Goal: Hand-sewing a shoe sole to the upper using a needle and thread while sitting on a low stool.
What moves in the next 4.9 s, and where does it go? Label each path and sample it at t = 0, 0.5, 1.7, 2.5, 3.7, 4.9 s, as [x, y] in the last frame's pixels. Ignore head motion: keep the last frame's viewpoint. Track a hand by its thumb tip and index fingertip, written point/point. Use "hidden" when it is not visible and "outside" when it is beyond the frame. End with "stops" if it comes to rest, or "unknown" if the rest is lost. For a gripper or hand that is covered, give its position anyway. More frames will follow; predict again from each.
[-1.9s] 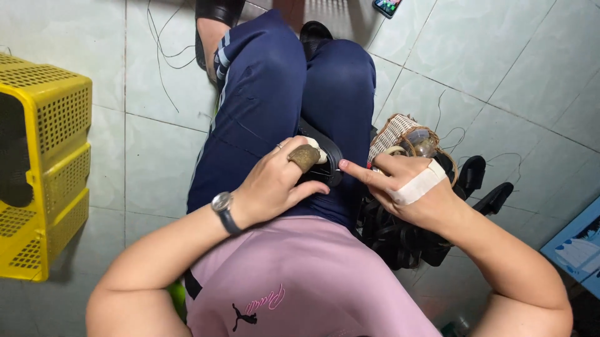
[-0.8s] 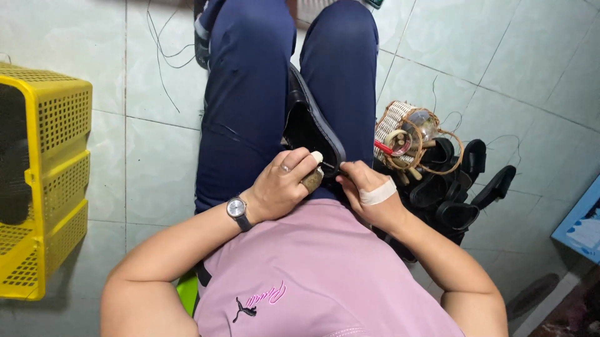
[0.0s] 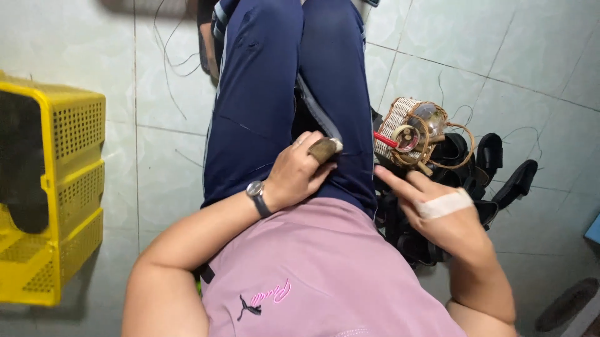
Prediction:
wooden-handled sewing awl: [351, 170] [365, 175] [352, 172] [560, 178] hidden [343, 152]
black sewing thread: [358, 167] [260, 136] [254, 131] [264, 137] [177, 115] hidden
left hand: [336, 165]/[333, 152] [332, 173]/[324, 149] [335, 161]/[320, 153] [147, 88]/[140, 70] [107, 82]/[70, 75] [321, 157]/[327, 147]
right hand: [399, 194]/[378, 165] [342, 181]/[337, 172] [354, 168]/[355, 181] [580, 175]/[575, 168] [362, 158]/[348, 134] [341, 158]/[337, 141]

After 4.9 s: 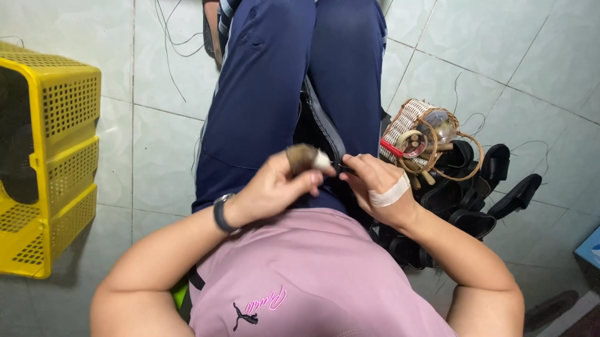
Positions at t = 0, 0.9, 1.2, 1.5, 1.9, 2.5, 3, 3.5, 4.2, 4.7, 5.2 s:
black leather slide sandal: [317, 126] [317, 122] [317, 122] [317, 122] [317, 122] [317, 122] [317, 122] [314, 132] [303, 110] [304, 108] [315, 117]
wooden-handled sewing awl: [347, 168] [349, 180] [403, 186] [461, 192] [574, 205] [458, 180] [369, 161] [364, 156] [342, 174] [329, 184] hidden
black sewing thread: hidden [311, 176] [313, 173] [309, 175] [375, 170] hidden hidden [310, 162] [230, 138] [229, 143] [245, 138]
left hand: [323, 176]/[331, 166] [331, 193]/[334, 170] [333, 187]/[333, 180] [329, 191]/[336, 163] [213, 108]/[225, 111] [330, 172]/[337, 186] [329, 186]/[315, 176] [283, 163]/[296, 135] [319, 193]/[311, 166] [306, 206]/[298, 199] [314, 196]/[312, 185]
right hand: [345, 174]/[342, 157] [340, 181]/[334, 179] [337, 181]/[331, 178] [337, 179]/[330, 177] [587, 147]/[572, 167] [352, 165]/[339, 157] [347, 171]/[343, 147] [361, 168]/[339, 154] [336, 185]/[325, 174] [329, 192]/[323, 176] [350, 205]/[335, 186]

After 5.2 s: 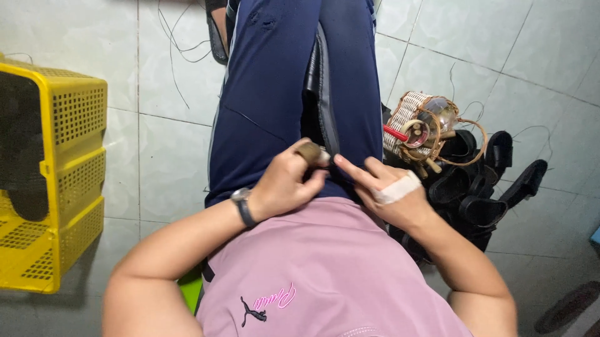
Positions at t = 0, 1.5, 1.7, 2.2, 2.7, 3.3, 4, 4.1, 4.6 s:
black leather slide sandal: [320, 98] [316, 96] [316, 96] [316, 96] [316, 96] [316, 95] [317, 82] [314, 83] [314, 87]
wooden-handled sewing awl: hidden [578, 174] [508, 170] [352, 159] [375, 153] [364, 148] [350, 160] [349, 162] [338, 160]
black sewing thread: [253, 123] [278, 142] [301, 139] [354, 131] [333, 144] [310, 158] [233, 138] [233, 138] [247, 142]
left hand: [325, 174]/[322, 163] [184, 100]/[171, 89] [288, 153]/[278, 129] [337, 100]/[341, 115] [331, 173]/[326, 166] [300, 158]/[300, 131] [325, 166]/[312, 160] [322, 164]/[312, 164] [320, 163]/[320, 145]
right hand: [361, 181]/[346, 161] outside [407, 146]/[418, 122] [331, 151]/[322, 140] [352, 158]/[354, 139] [359, 157]/[333, 147] [340, 168]/[326, 146] [342, 171]/[337, 147] [335, 168]/[332, 153]

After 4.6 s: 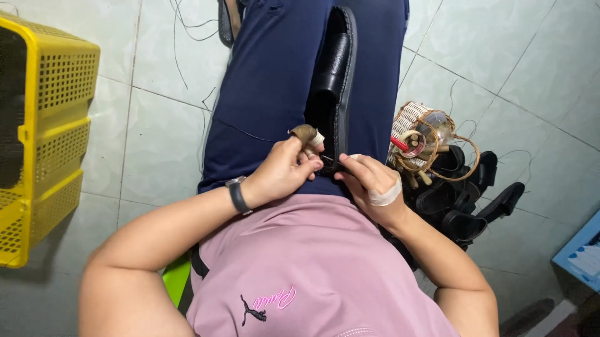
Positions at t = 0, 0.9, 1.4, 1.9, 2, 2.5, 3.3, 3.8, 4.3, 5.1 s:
black leather slide sandal: [331, 89] [343, 90] [343, 90] [343, 90] [343, 90] [343, 90] [341, 95] [344, 92] stops
wooden-handled sewing awl: [343, 165] [459, 173] [537, 179] [358, 176] [357, 169] [389, 176] [360, 173] [346, 171] hidden hidden
black sewing thread: [251, 134] [310, 175] [271, 131] hidden hidden hidden [252, 142] [257, 145] [363, 176] [307, 185]
left hand: [323, 165]/[325, 147] [321, 193]/[332, 142] [160, 80]/[188, 37] [345, 164]/[344, 179] [336, 95]/[337, 106] [261, 137]/[259, 144] [340, 171]/[322, 157] [331, 164]/[333, 156] [347, 179]/[347, 159] [319, 197]/[332, 159]
right hand: [338, 173]/[338, 157] [328, 178]/[320, 172] [562, 157]/[553, 147] [350, 161]/[333, 151] [343, 157]/[329, 146] [367, 189]/[352, 173] [348, 169]/[340, 160] [345, 177]/[341, 166] [416, 206]/[391, 177] [345, 188]/[338, 187]

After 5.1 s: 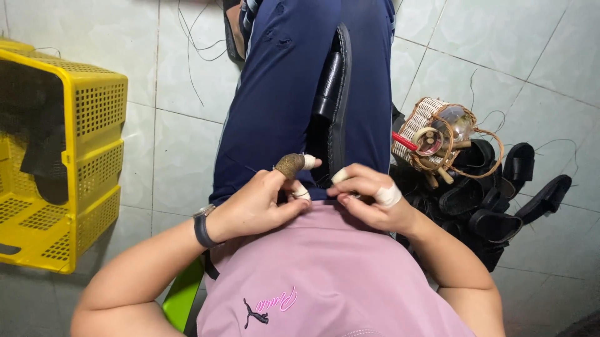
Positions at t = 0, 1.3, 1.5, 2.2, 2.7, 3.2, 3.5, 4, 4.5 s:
wooden-handled sewing awl: hidden hidden [353, 167] [366, 164] [354, 168] [342, 172] [381, 170] [448, 168] [520, 165]
black sewing thread: [302, 192] [366, 135] [328, 128] [278, 165] [254, 158] [252, 155] [271, 165] [304, 183] [264, 144]
left hand: [308, 203]/[319, 166] [340, 172]/[338, 187] [332, 84]/[327, 105] [156, 108]/[156, 125] [336, 175]/[320, 157] [318, 169]/[321, 160] [343, 181]/[338, 163] [319, 201]/[319, 184] [194, 106]/[173, 112]
right hand: [335, 194]/[328, 193] [351, 171]/[332, 164] [339, 160]/[325, 149] [362, 175]/[339, 161] [356, 177]/[336, 164] [342, 178]/[334, 164] [372, 187]/[347, 167] [332, 188]/[326, 189] [561, 128]/[578, 149]

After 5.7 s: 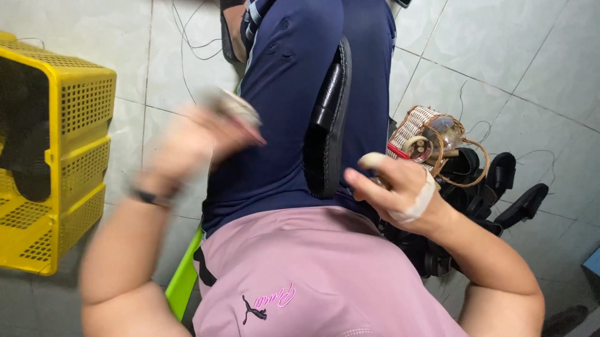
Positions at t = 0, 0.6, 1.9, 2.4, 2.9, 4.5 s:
wooden-handled sewing awl: [380, 180] [363, 169] hidden [337, 173] [337, 173] hidden
black sewing thread: hidden [315, 179] hidden [275, 160] [254, 158] [243, 143]
left hand: [253, 149]/[240, 141] [328, 185]/[320, 160] [330, 186]/[320, 162] [178, 91]/[145, 70] [318, 196]/[327, 190] [329, 167]/[317, 171]
right hand: [367, 188]/[347, 175] [359, 181]/[336, 171] [350, 180]/[324, 170] [339, 180]/[332, 165] [343, 180]/[332, 165] unknown

